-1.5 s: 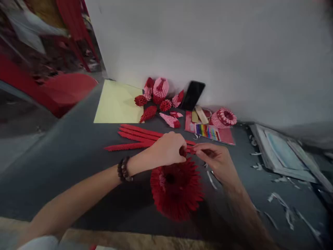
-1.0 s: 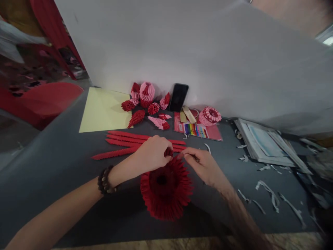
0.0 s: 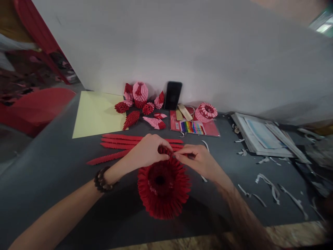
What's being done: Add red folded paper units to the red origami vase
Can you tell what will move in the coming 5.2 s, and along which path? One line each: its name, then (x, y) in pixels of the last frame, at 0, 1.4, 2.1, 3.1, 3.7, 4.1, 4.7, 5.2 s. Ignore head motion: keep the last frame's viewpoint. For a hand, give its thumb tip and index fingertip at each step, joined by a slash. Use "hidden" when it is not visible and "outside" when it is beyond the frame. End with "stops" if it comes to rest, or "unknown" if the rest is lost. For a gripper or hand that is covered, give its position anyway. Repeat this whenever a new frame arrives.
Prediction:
left hand: (169, 156)/(174, 152) (171, 159)/(171, 157) (170, 159)/(169, 159) (171, 159)/(168, 159) (169, 158)/(172, 154) (170, 159)/(173, 154) (169, 159)/(171, 156) (170, 159)/(171, 157)
right hand: (177, 155)/(173, 157) (173, 149)/(173, 145) (173, 149)/(174, 145) (173, 151)/(173, 147) (176, 151)/(178, 148) (175, 150)/(178, 148) (173, 150)/(174, 144) (173, 149)/(174, 146)

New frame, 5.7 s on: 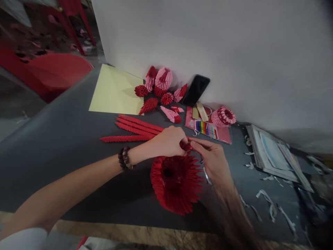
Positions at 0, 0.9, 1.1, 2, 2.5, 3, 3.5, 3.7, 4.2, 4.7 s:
small red folded paper unit: (189, 144) (189, 144) (188, 145) (190, 144) (191, 145) (203, 146) (206, 148) (200, 150) (187, 154) (188, 154)
left hand: (187, 153)/(186, 152) (188, 154)/(185, 151) (186, 154)/(183, 151) (189, 156)/(188, 150) (188, 155)/(187, 152) (188, 155)/(189, 153) (181, 151)/(181, 149) (180, 151)/(181, 149) (182, 152)/(183, 151) (183, 152)/(185, 152)
right hand: (191, 143)/(191, 138) (192, 143)/(190, 137) (191, 146)/(188, 140) (191, 144)/(190, 139) (193, 145)/(192, 145) (206, 142)/(204, 142) (206, 145)/(197, 146) (207, 142)/(196, 134) (191, 155)/(188, 153) (195, 155)/(192, 157)

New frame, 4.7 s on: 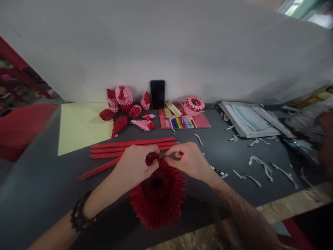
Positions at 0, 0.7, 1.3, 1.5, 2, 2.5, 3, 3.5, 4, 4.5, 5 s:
right hand: (167, 157)/(167, 160) (169, 160)/(166, 160) (167, 159)/(163, 158) (166, 159)/(163, 156) (165, 158)/(166, 160) (164, 156)/(166, 160) (167, 156)/(165, 157) (166, 159)/(164, 154) (167, 158)/(166, 155) (165, 159)/(167, 158) (165, 159)/(165, 160)

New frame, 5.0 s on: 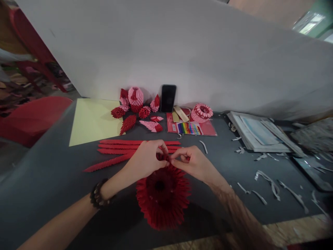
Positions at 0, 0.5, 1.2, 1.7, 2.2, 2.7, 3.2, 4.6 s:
small red folded paper unit: (170, 159) (169, 156) (168, 152) (170, 152) (171, 150) (169, 151) (168, 153) hidden
right hand: (172, 162)/(171, 163) (187, 144)/(182, 144) (172, 153)/(169, 152) (170, 153)/(170, 152) (170, 153)/(170, 151) (170, 154)/(170, 152) (172, 154)/(168, 155) (175, 157)/(173, 157)

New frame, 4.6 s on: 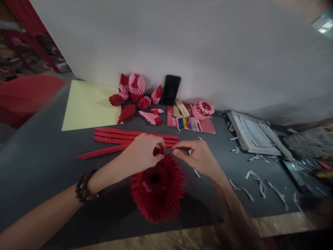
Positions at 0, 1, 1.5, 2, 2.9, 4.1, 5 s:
long strip of nested red paper units: (106, 151) (110, 147) (99, 149) (135, 160) (96, 156) (109, 162) (109, 162)
short stack of red paper units: hidden hidden hidden (187, 171) (207, 133) (171, 142) (174, 141)
left hand: (164, 155)/(165, 152) (120, 150)/(125, 144) (114, 148)/(123, 141) unknown
right hand: (173, 150)/(171, 151) (183, 138)/(175, 142) (190, 139)/(179, 138) (173, 169)/(164, 158) (203, 141)/(198, 133) (169, 148)/(169, 144) (170, 143)/(168, 139)

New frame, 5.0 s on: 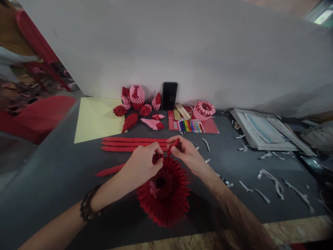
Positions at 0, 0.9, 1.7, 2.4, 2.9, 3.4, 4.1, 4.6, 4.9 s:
left hand: (161, 159)/(162, 157) (162, 158)/(164, 157) (164, 158)/(165, 156) (168, 162)/(165, 156) (173, 161)/(169, 154) unknown
right hand: (170, 147)/(168, 143) (170, 150)/(170, 145) (168, 151)/(165, 134) (171, 150)/(166, 131) (172, 149)/(168, 131) (173, 150)/(169, 131) (172, 148)/(169, 132) (173, 148)/(168, 134) (174, 151)/(170, 142)

